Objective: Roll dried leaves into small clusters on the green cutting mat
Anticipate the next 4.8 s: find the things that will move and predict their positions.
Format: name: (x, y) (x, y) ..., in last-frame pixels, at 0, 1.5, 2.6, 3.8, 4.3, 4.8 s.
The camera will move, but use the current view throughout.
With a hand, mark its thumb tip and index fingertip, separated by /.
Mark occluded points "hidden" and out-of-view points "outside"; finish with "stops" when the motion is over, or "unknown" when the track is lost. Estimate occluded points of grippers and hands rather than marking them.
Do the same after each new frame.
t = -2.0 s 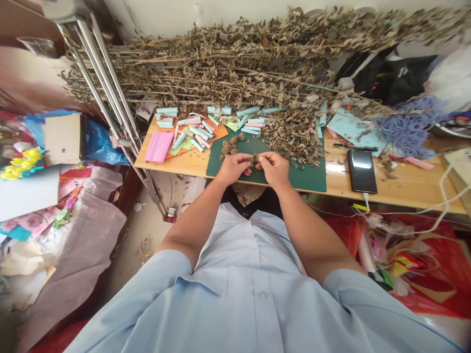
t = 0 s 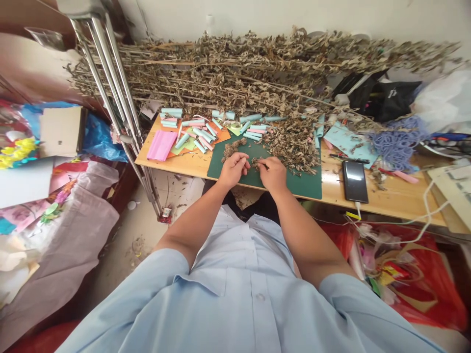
left hand: (247, 158)/(249, 158) (259, 182)/(268, 192) (250, 165)/(255, 152) (248, 164)/(254, 153) (244, 160)/(248, 150) (244, 160)/(248, 151)
right hand: (260, 163)/(257, 163) (270, 161)/(266, 158) (270, 162)/(266, 158) (263, 166)/(259, 163) (260, 170)/(255, 153) (262, 172)/(247, 161)

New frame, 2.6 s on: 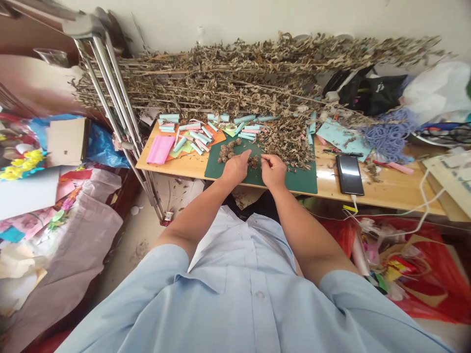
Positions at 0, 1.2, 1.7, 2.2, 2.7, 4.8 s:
right hand: (264, 160)/(260, 157) (258, 165)/(254, 162) (256, 169)/(250, 152) (257, 171)/(243, 161) (255, 170)/(246, 165) (225, 175)/(221, 154)

